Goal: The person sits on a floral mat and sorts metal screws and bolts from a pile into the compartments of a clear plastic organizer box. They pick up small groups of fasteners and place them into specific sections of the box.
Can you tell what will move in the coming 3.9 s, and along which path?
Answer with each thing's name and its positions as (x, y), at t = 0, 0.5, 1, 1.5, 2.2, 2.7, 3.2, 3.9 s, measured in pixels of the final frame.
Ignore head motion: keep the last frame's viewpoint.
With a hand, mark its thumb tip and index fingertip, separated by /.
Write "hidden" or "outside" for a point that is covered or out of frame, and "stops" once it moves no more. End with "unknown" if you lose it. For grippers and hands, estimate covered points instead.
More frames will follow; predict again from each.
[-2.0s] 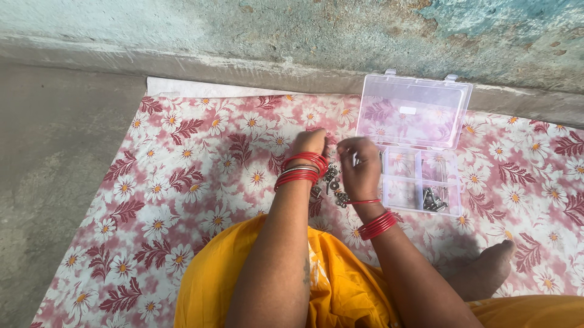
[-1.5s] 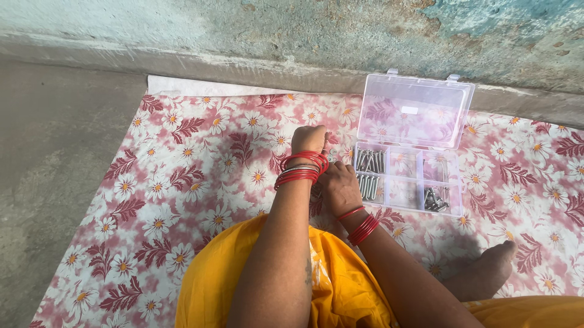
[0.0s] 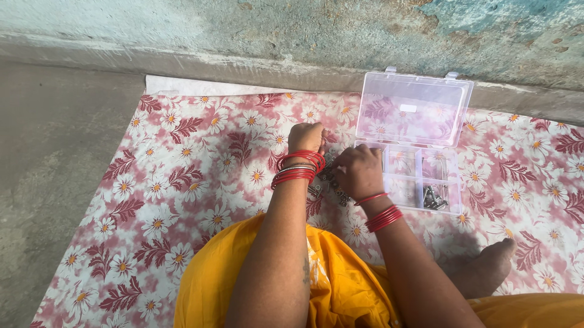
right hand: (339, 170)/(336, 171) (331, 164)/(330, 161) (384, 166)/(386, 163) (449, 188)/(454, 195) (338, 169)/(328, 165) (333, 173)/(329, 171) (334, 154)/(337, 148) (335, 172)/(332, 174)

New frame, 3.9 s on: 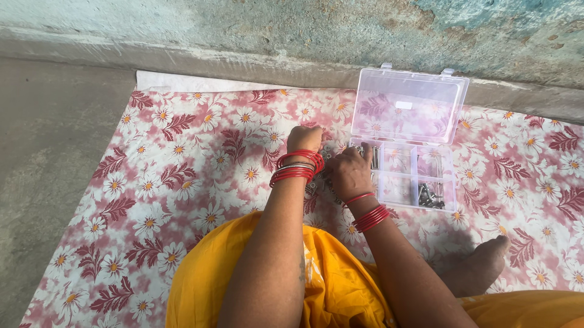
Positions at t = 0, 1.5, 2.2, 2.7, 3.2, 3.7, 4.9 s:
right hand: (332, 169)/(329, 172) (327, 169)/(325, 167) (333, 145)/(337, 142) (331, 157)/(328, 158) (325, 171)/(323, 169) (321, 174)/(320, 164) (330, 163)/(329, 164)

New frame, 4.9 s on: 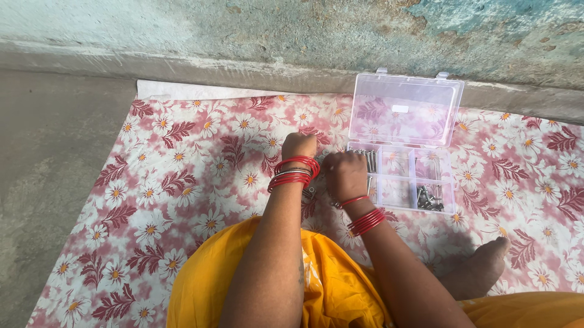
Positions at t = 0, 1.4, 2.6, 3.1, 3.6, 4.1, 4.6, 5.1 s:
small metal screw: hidden hidden hidden hidden hidden hidden (348, 141) (323, 142)
right hand: (328, 165)/(327, 166) (328, 168)/(321, 162) (321, 169)/(320, 167) (328, 147)/(330, 140) (324, 176)/(317, 173) (324, 176)/(322, 170) (352, 147)/(352, 143) (350, 144)/(334, 135)

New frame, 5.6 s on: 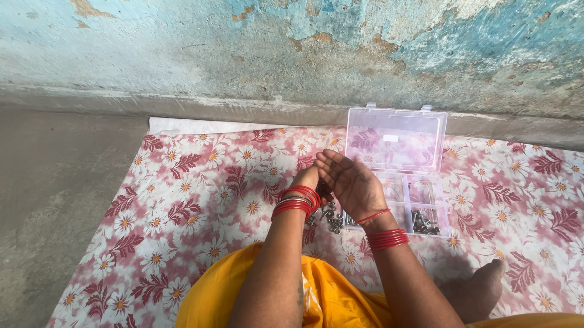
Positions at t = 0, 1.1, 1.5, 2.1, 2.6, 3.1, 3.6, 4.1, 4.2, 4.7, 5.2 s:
left hand: (320, 167)/(327, 179) (318, 160)/(328, 174) (319, 163)/(327, 175) (320, 173)/(323, 182) (315, 160)/(319, 171) (315, 160)/(319, 170) (315, 160)/(320, 168) (314, 161)/(318, 171) (314, 160)/(319, 171) (312, 165)/(316, 174) (313, 161)/(321, 171)
right hand: (357, 155)/(325, 152) (370, 168)/(362, 125) (365, 175)/(365, 124) (434, 209)/(429, 205) (331, 197)/(327, 199) (323, 197)/(321, 196) (318, 199)/(316, 192) (318, 208)/(315, 201) (319, 207)/(315, 201) (323, 192)/(322, 191) (328, 182)/(321, 173)

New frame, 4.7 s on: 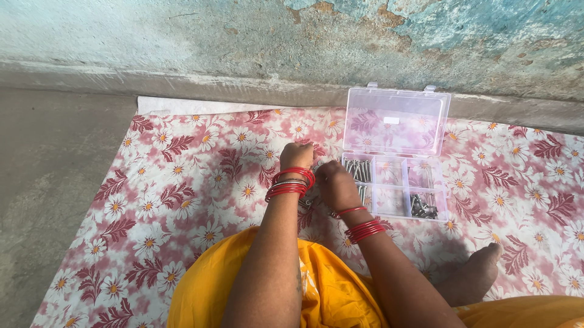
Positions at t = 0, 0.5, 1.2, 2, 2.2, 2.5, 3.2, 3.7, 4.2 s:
left hand: (309, 148)/(314, 157) (311, 144)/(319, 154) (296, 135)/(301, 146) (296, 138)/(302, 146) (296, 137)/(301, 145) (297, 138)/(301, 147) (296, 138)/(301, 146) (297, 138)/(301, 146) (299, 143)/(303, 151)
right hand: (320, 175)/(320, 174) (326, 164)/(320, 154) (310, 194)/(303, 188) (306, 195)/(300, 193) (315, 181)/(314, 178) (307, 192)/(304, 192) (319, 183)/(315, 179) (315, 189)/(314, 186) (325, 163)/(325, 163)

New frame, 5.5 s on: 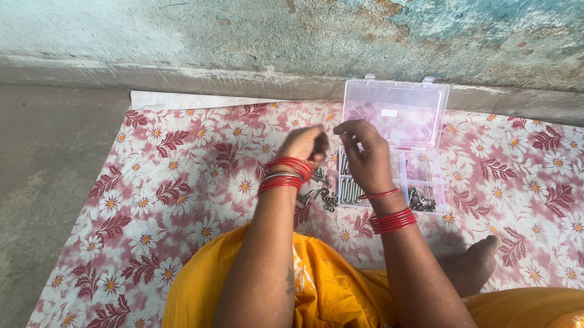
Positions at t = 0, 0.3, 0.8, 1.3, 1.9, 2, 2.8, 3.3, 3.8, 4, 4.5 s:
pile of metal screws and nuts: (318, 190) (318, 190) (296, 183) (306, 183) (306, 183) (306, 183) (306, 183) (305, 182) (303, 182) (301, 181) (292, 181)
left hand: (323, 126)/(323, 139) (281, 101)/(283, 120) (276, 100)/(278, 119) (280, 102)/(284, 120) stops
right hand: (344, 135)/(341, 132) (341, 172)/(330, 176) (326, 186)/(314, 185) (345, 174)/(332, 185) (333, 172)/(327, 174) (336, 175)/(329, 178) (347, 162)/(334, 161) (331, 180)/(323, 178) (327, 174)/(318, 165) (325, 178)/(316, 168) (301, 198)/(289, 188)

